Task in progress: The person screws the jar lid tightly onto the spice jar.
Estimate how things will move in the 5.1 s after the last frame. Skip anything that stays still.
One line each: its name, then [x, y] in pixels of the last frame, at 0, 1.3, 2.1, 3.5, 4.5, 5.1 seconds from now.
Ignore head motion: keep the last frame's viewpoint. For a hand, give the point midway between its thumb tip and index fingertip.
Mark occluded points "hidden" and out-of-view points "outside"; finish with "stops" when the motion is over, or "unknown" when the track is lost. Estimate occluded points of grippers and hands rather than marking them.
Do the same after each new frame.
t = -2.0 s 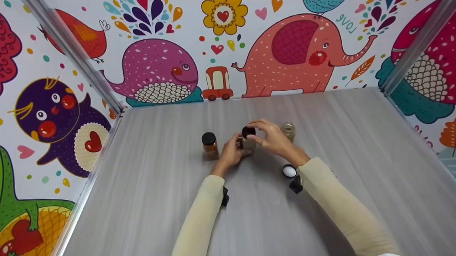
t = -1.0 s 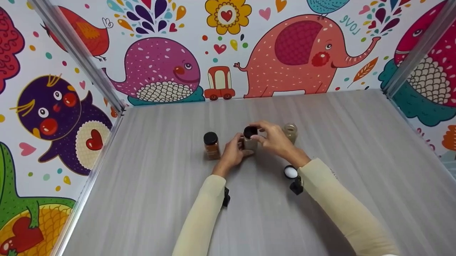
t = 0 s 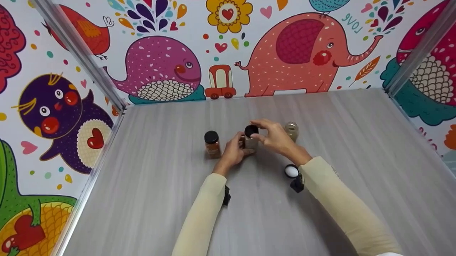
left hand: [252, 146] [251, 146] [250, 147] [265, 161] [289, 136] [292, 136]
right hand: [250, 132] [250, 133] [251, 132] [285, 155] [290, 173] [290, 175]

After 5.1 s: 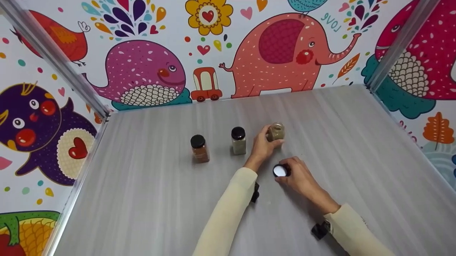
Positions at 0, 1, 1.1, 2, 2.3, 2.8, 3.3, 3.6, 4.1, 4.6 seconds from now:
black jar lid with white liner: [281, 171] [293, 147] [294, 144] [287, 124] [283, 124] [280, 123] [277, 127] stops
right hand: [278, 175] [293, 149] [294, 146] [286, 126] [280, 127] [277, 126] [277, 131] stops

